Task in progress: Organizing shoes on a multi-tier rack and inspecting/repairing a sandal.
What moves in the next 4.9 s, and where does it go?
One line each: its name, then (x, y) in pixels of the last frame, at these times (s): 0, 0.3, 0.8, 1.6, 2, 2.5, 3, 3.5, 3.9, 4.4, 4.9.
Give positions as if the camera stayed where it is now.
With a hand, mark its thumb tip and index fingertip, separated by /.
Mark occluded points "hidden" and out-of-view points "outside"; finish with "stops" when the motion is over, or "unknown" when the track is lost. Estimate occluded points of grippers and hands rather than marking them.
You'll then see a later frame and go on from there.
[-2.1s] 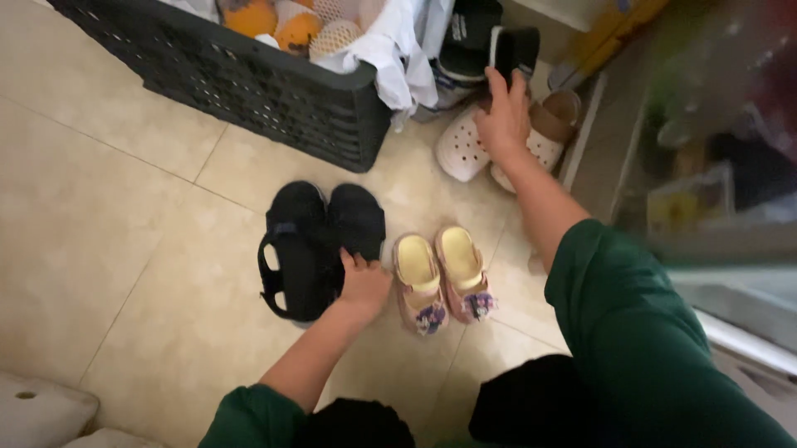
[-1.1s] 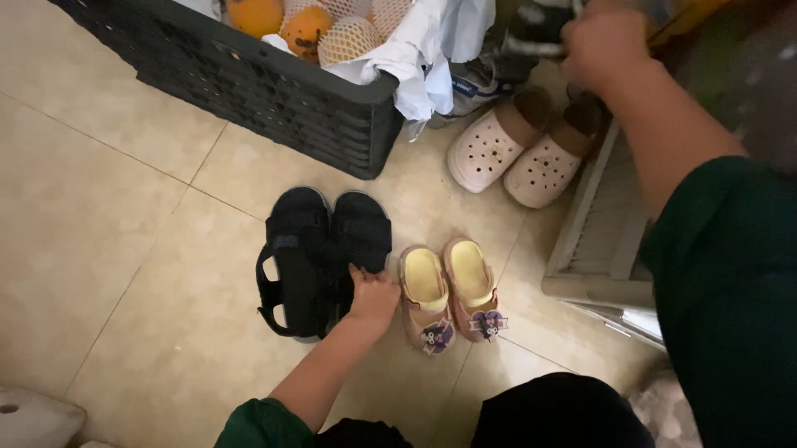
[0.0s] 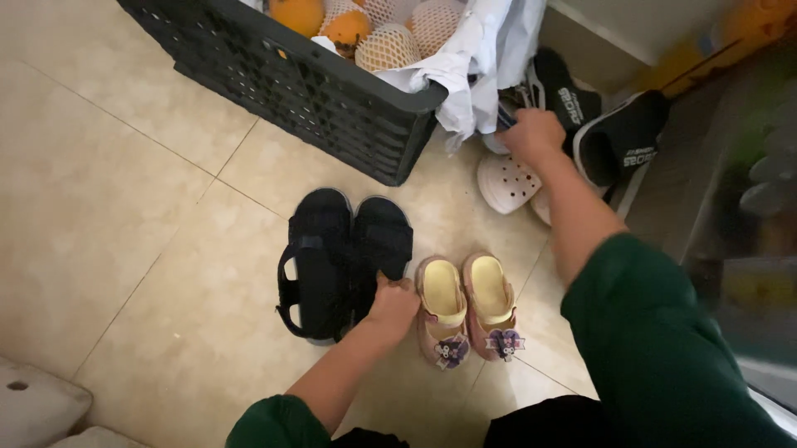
gray sneaker with blue stripes: (508, 118) (484, 179) (435, 259) (420, 300) (412, 351) (428, 368) hidden hidden hidden hidden hidden
gray sneaker with blue stripes: hidden (519, 99) (519, 99) (450, 220) (433, 349) (438, 361) (433, 326) (422, 298) (430, 292) (486, 307) hidden
pair of pink and yellow children's clogs: (467, 309) (467, 309) (467, 309) (467, 309) (467, 309) (467, 309) (467, 309) (459, 315) (466, 327) (465, 410) (552, 397)
left hand: (405, 293)/(407, 300) (398, 291)/(399, 295) (418, 293)/(391, 262) (400, 335)/(389, 301) (413, 346)/(398, 317) (414, 327)/(408, 327) (435, 308)/(422, 299) (398, 308)/(394, 278) (406, 324)/(403, 283) (438, 388)/(430, 314) unknown
right hand: (500, 137)/(515, 129) (495, 214)/(498, 194) (460, 219)/(446, 189) (454, 223)/(468, 210) (445, 381)/(453, 352) (439, 376)/(448, 353) (442, 379)/(433, 345) (479, 354)/(457, 321) (462, 351)/(456, 350) (476, 388)/(476, 363) outside

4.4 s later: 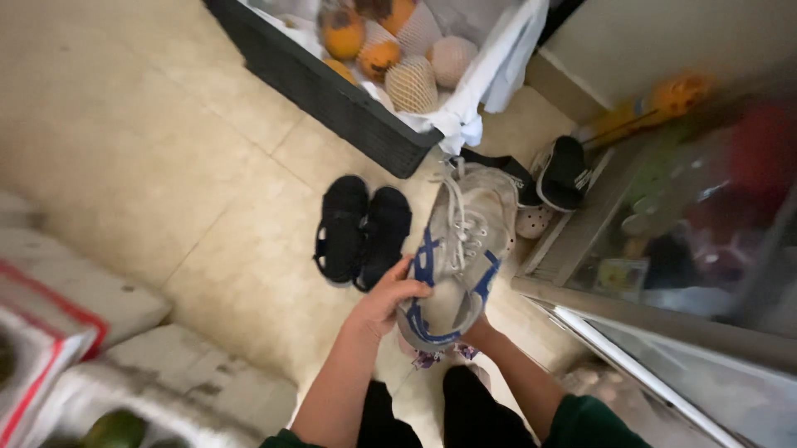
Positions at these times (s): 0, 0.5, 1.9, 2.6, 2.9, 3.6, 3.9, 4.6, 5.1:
gray sneaker with blue stripes: (458, 251) outside hidden hidden hidden hidden hidden hidden hidden
pair of pink and yellow children's clogs: (442, 348) (504, 339) outside outside outside outside outside outside outside
left hand: (431, 295)/(431, 260) outside unknown
right hand: (451, 318)/(454, 304) (478, 390)/(481, 359) outside unknown

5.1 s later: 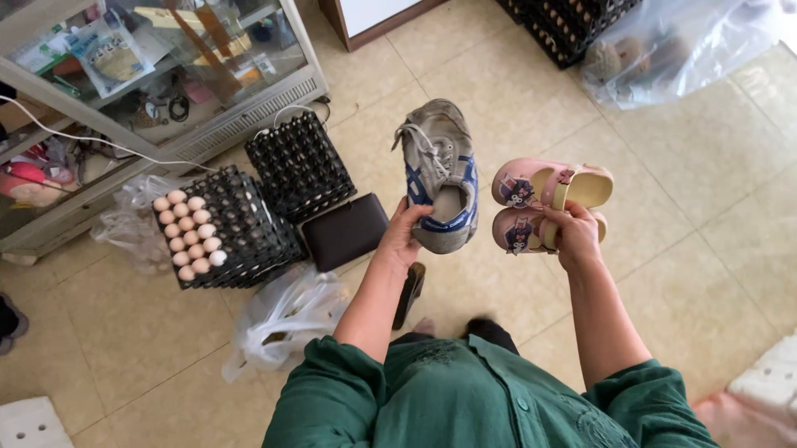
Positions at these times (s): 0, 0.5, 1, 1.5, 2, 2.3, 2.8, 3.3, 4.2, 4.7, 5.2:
gray sneaker with blue stripes: (440, 177) (475, 48) outside outside outside outside outside outside outside outside outside
pair of pink and yellow children's clogs: (550, 205) (564, 62) outside outside outside outside outside outside stops
left hand: (432, 209)/(422, 192) (476, 77)/(462, 70) outside outside outside outside outside outside outside outside outside
right hand: (543, 206)/(555, 201) (574, 34)/(581, 30) outside outside outside outside outside outside outside outside outside

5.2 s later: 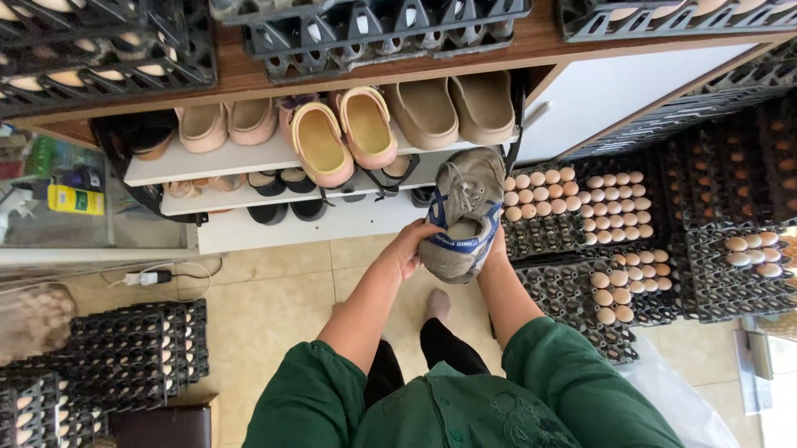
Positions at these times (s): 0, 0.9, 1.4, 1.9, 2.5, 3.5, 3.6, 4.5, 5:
gray sneaker with blue stripes: (464, 214) (460, 190) (454, 183) (454, 176) (469, 169) (466, 158) stops
left hand: (444, 229)/(439, 220) (447, 181)/(435, 175) (451, 182)/(416, 179) (447, 176)/(431, 176) (452, 159)/(441, 166) (440, 142)/(436, 150) (442, 134)/(435, 143) (411, 195)/(405, 185) (301, 194)/(270, 167)
right hand: (521, 201)/(473, 188) (472, 165)/(493, 158) (469, 177)/(488, 145) (436, 179)/(477, 149) (461, 171)/(503, 145) (462, 157)/(492, 132) (465, 158)/(492, 134) (435, 180)/(443, 165) (352, 183)/(355, 142)

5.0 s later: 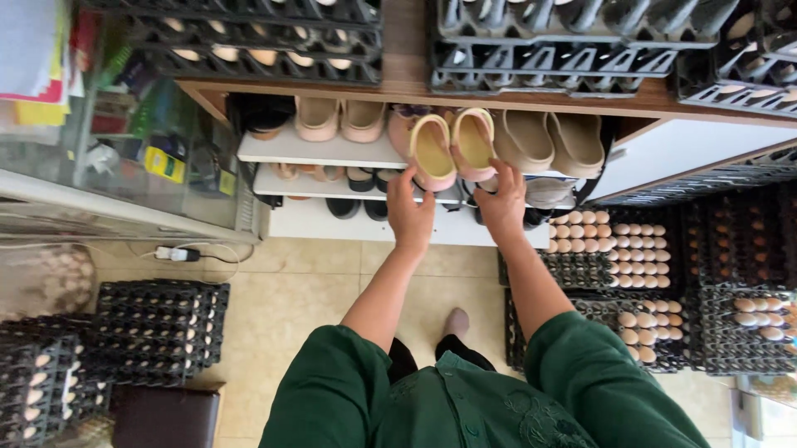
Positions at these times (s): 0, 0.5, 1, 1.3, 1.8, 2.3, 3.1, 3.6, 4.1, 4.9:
pair of pink and yellow children's clogs: (446, 146) (444, 138) (436, 130) (434, 131) (437, 134) (440, 133) (433, 129) stops
left hand: (431, 195)/(417, 167) (449, 185)/(432, 158) (418, 151)/(413, 135) (418, 147)/(417, 128) (419, 153)/(422, 113) (423, 141)/(419, 106) (417, 150)/(413, 116) (389, 166)/(390, 141) (365, 250)/(376, 251) (350, 252)/(346, 248)
right hand: (477, 193)/(490, 158) (465, 175)/(473, 148) (442, 155)/(451, 137) (442, 155)/(451, 135) (440, 159)/(459, 108) (443, 160)/(464, 123) (436, 152)/(464, 105) (447, 167)/(460, 147) (388, 237)/(391, 235) (440, 247)/(441, 248)

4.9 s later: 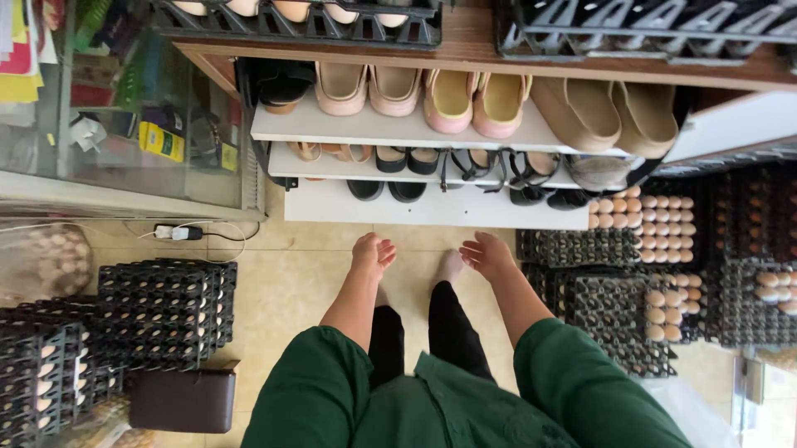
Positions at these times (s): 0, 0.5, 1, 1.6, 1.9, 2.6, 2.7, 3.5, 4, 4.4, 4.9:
white tilt-out shoe rack door: (436, 202) (434, 209) (438, 212) (447, 201) (451, 191) (464, 176) (467, 172) (474, 135) (460, 122) (467, 135) (467, 135)
left hand: (378, 238)/(373, 233) (370, 210)/(364, 219) (368, 219)/(361, 229) (367, 206)/(351, 215) (365, 191)/(352, 201) (360, 159)/(355, 174) (362, 155)/(357, 170) (361, 104)/(356, 123) (358, 120)/(361, 131) (367, 181)/(368, 187) (272, 247)/(283, 233)
right hand: (479, 232)/(477, 233) (491, 212)/(483, 220) (496, 221)/(490, 225) (515, 209)/(510, 217) (529, 194)/(522, 202) (572, 164)/(553, 187) (573, 160)/(554, 183) (502, 137)/(501, 132) (508, 104)/(512, 105) (463, 140)/(458, 151) (292, 251)/(311, 223)

